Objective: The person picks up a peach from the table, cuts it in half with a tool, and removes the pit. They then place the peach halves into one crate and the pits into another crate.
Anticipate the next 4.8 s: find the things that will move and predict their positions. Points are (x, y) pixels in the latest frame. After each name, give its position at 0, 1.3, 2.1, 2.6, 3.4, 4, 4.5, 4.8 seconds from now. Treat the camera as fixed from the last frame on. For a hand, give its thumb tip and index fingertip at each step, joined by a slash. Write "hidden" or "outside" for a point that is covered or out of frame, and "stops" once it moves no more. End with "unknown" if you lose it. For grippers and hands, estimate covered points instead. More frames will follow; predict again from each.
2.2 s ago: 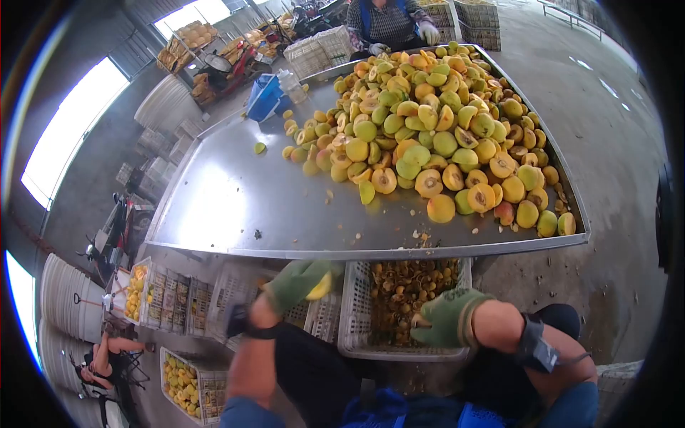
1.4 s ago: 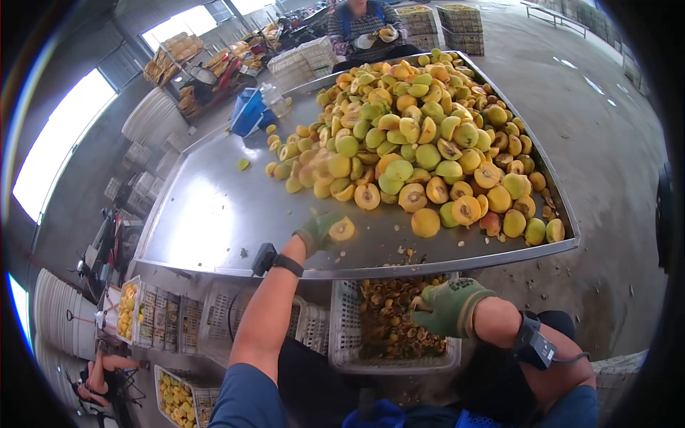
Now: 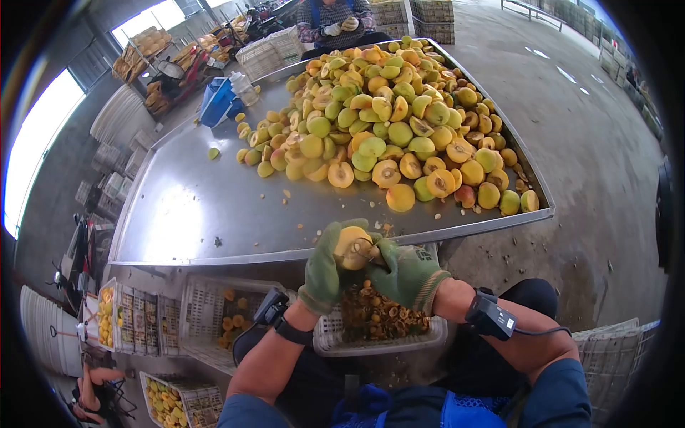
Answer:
metal pitting tool: (370, 253) (367, 265) (365, 258) (367, 261) (365, 263) (369, 268) (361, 270) (368, 263)
yellow peach half: (352, 246) (362, 253) (356, 246) (367, 246) (361, 245) (359, 253) (357, 253) (349, 249)
left hand: (329, 225)/(364, 225) (341, 241)/(353, 232) (333, 244)/(344, 227) (338, 237)/(352, 226) (344, 229)/(358, 224) (335, 248)/(350, 235) (329, 236)/(354, 231) (350, 248)/(355, 221)
right hand: (371, 266)/(374, 257) (364, 279)/(364, 273) (351, 273)/(352, 267) (362, 279)/(362, 275) (358, 278)/(356, 271) (359, 293)/(360, 309) (353, 288)/(354, 294) (362, 291)/(362, 299)

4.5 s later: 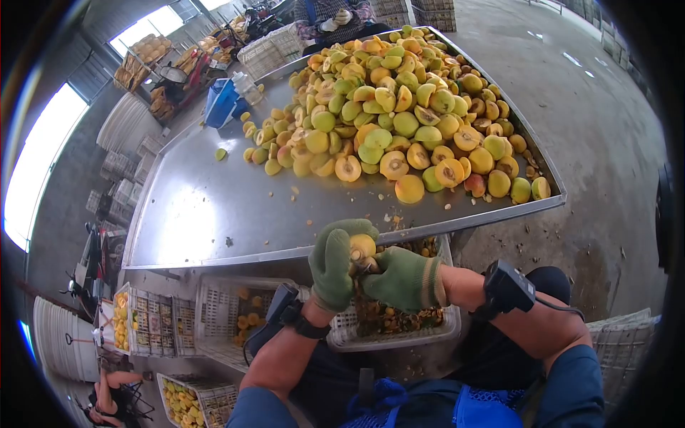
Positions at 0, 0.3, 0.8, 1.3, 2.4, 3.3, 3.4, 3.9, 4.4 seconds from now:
metal pitting tool: (369, 265) (376, 258) (372, 268) (357, 252) (371, 274) (375, 302) (386, 296) (406, 278) (400, 282)
yellow peach half: (362, 249) (354, 246) (348, 256) (344, 241) (368, 256) (321, 260) (298, 281) hidden hidden
yellow peach half: (348, 168) (348, 168) (348, 168) (348, 168) (348, 168) (348, 168) (348, 168) (348, 168) (344, 191)
left hand: (334, 232)/(360, 225) (355, 244)/(360, 216) (359, 253)/(362, 226) (325, 232)/(353, 217) (357, 241)/(382, 236) (301, 241)/(331, 244) (290, 250)/(301, 255) (342, 175)/(326, 151) (353, 185)/(336, 178)
right hand: (362, 284)/(363, 290) (370, 287)/(371, 296) (379, 290)/(384, 305) (356, 283)/(362, 302) (366, 305)/(371, 318) (370, 308)/(395, 316) (382, 298)/(411, 305) (405, 296)/(409, 279) (401, 294)/(414, 290)

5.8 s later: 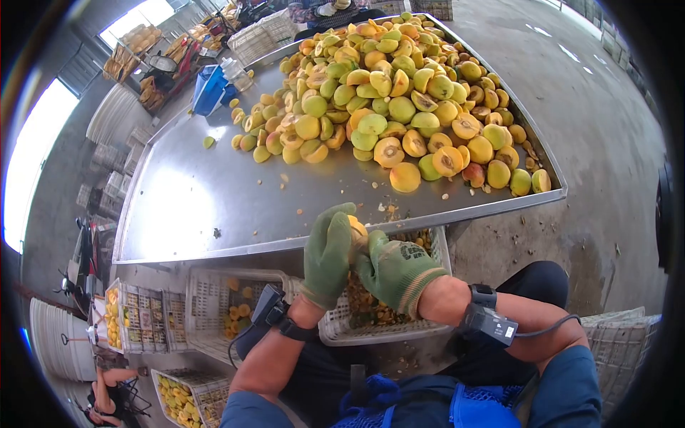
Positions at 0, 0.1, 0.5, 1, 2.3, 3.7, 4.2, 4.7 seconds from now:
metal pitting tool: (364, 250) hidden hidden hidden (363, 263) (363, 262) (359, 265) (348, 295)
yellow peach half: (356, 232) (356, 230) (355, 227) (351, 226) (355, 246) (356, 241) (350, 244) (356, 251)
brown peach pit: hidden hidden hidden hidden hidden (356, 250) (347, 257) (336, 287)
left hand: (337, 218)/(351, 211) (337, 217)/(350, 210) (343, 217)/(345, 210) (333, 218)/(338, 204) (345, 245)/(352, 221) (333, 229)/(354, 213) (313, 239)/(343, 209) (325, 238)/(371, 234)
right hand: (360, 260)/(376, 255) (359, 259)/(374, 254) (360, 256)/(377, 248) (356, 258)/(364, 254) (357, 289)/(366, 298) (357, 290)/(362, 301) (357, 287)/(365, 304) (348, 322)/(350, 334)

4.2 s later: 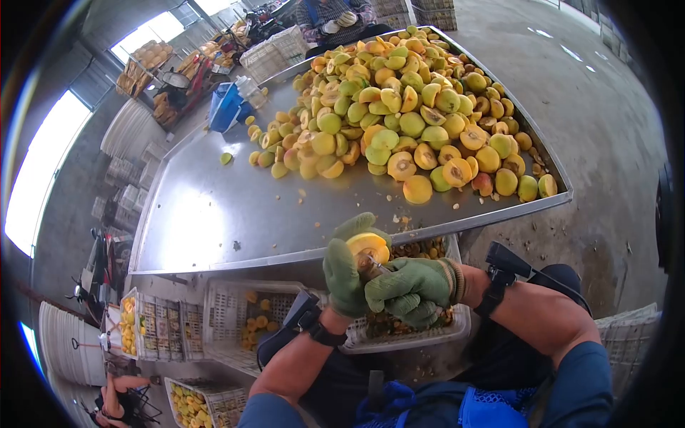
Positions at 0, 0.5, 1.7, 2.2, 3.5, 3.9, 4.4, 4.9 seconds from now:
metal pitting tool: (376, 270) (366, 297) hidden hidden (368, 231) (372, 234) (378, 242) hidden
yellow peach half: (367, 250) (373, 258) (291, 336) (291, 336) hidden hidden hidden hidden
yellow peach half: (279, 170) (279, 170) (279, 170) (279, 170) (310, 219) (359, 235) (370, 240) (365, 247)
brown peach pit: (365, 262) (355, 290) hidden hidden hidden hidden hidden hidden
left hand: (334, 247)/(360, 220) (344, 247)/(386, 243) (267, 328)/(272, 329) (265, 351)/(273, 349) (297, 206)/(320, 207) (376, 250)/(357, 210) (375, 243)/(376, 223) (361, 235)/(371, 231)
right hand: (374, 289)/(382, 305) (366, 322)/(368, 333) (423, 384)/(427, 378) (411, 371)/(413, 364) (357, 247)/(369, 243) (371, 244)/(385, 238) (376, 252)/(388, 240) (375, 270)/(385, 256)

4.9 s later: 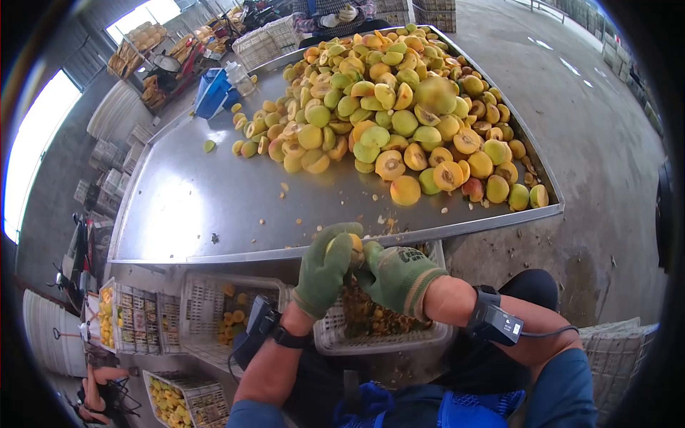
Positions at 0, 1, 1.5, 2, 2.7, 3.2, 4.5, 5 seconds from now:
metal pitting tool: hidden hidden (360, 262) (361, 271) (364, 278) (361, 283) (401, 299) (416, 271)
yellow peach half: (349, 249) (350, 260) (352, 244) (352, 255) (358, 259) (356, 263) (245, 309) hidden
left hand: (346, 238)/(357, 233) (356, 249)/(363, 236) (338, 245)/(350, 224) (339, 251)/(352, 230) (340, 254)/(361, 240) (335, 264)/(358, 240) (255, 265)/(238, 253) (340, 169)/(301, 155)
right hand: (359, 276)/(370, 261) (364, 290)/(362, 278) (348, 277)/(350, 278) (350, 295)/(355, 300) (355, 305)/(369, 315) (356, 308)/(363, 323) (396, 306)/(410, 298) (414, 285)/(426, 275)

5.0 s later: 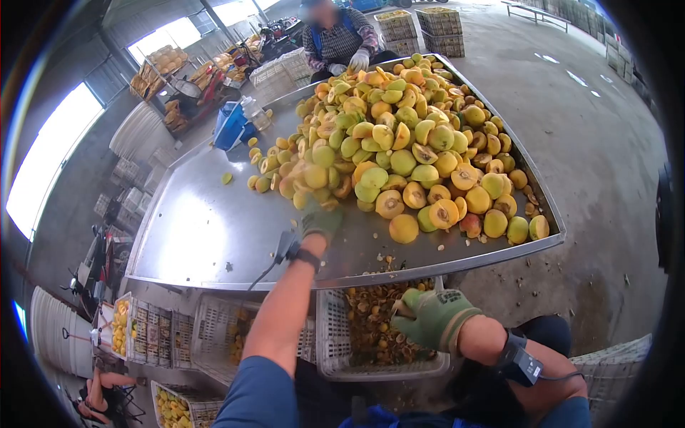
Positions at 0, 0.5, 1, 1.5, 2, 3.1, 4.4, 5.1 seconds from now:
metal pitting tool: (400, 308) (388, 261) (364, 290) (364, 306) (360, 313) (349, 320) hidden (372, 258)
yellow peach half: (329, 203) (358, 273) (347, 285) (353, 290) (349, 297) (336, 305) hidden hidden
yellow peach half: hidden (298, 204) (298, 204) (298, 204) (298, 204) (298, 204) (288, 182) (340, 276)
left hand: (342, 208)/(307, 194) (374, 287)/(345, 234) (317, 265)/(349, 257) (340, 276)/(352, 261) (338, 287)/(343, 265) (326, 305)/(340, 270) (322, 184)/(295, 172) (358, 293)/(329, 238)
right hand: (396, 321)/(411, 312) (368, 271)/(376, 276) (363, 300)/(370, 289) (364, 313)/(368, 301) (351, 332)/(353, 337) (344, 343)/(341, 360) (389, 355)/(395, 342) (363, 276)/(366, 285)

